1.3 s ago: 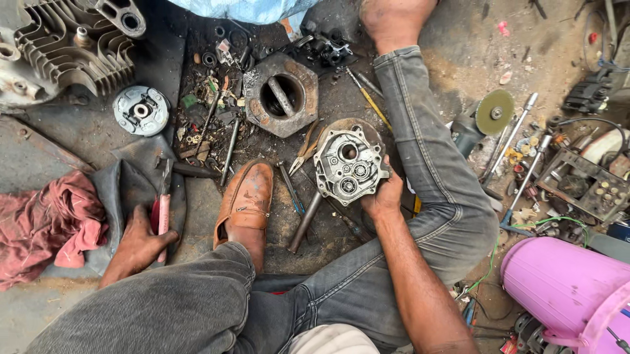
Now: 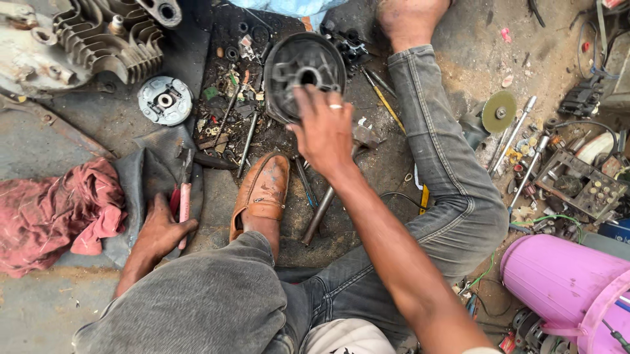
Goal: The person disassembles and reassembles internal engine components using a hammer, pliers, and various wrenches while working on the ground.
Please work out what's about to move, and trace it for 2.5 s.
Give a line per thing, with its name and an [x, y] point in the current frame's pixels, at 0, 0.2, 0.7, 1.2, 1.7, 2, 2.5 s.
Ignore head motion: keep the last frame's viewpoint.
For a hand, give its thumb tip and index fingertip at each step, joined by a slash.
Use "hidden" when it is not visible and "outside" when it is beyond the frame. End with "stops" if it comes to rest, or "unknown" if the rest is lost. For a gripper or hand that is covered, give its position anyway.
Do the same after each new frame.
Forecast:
pliers with pink and red handles: [184, 190] [185, 190] [184, 189] [194, 184] [274, 108] [285, 109] [283, 115]
metal-handled hammer: [332, 191] [332, 191] [337, 179] [340, 178] [342, 175] [346, 175] [383, 170]
left hand: [195, 222]/[168, 203] [195, 222]/[167, 201] [194, 222]/[167, 200] [207, 229]/[171, 187] [266, 160]/[243, 95] [260, 163]/[249, 90] [254, 169]/[247, 92]
right hand: [292, 126]/[303, 86] [297, 130]/[298, 96] [325, 185]/[344, 181] [326, 187]/[340, 191] [327, 186]/[339, 187] [332, 181]/[336, 181] [363, 189]/[372, 187]

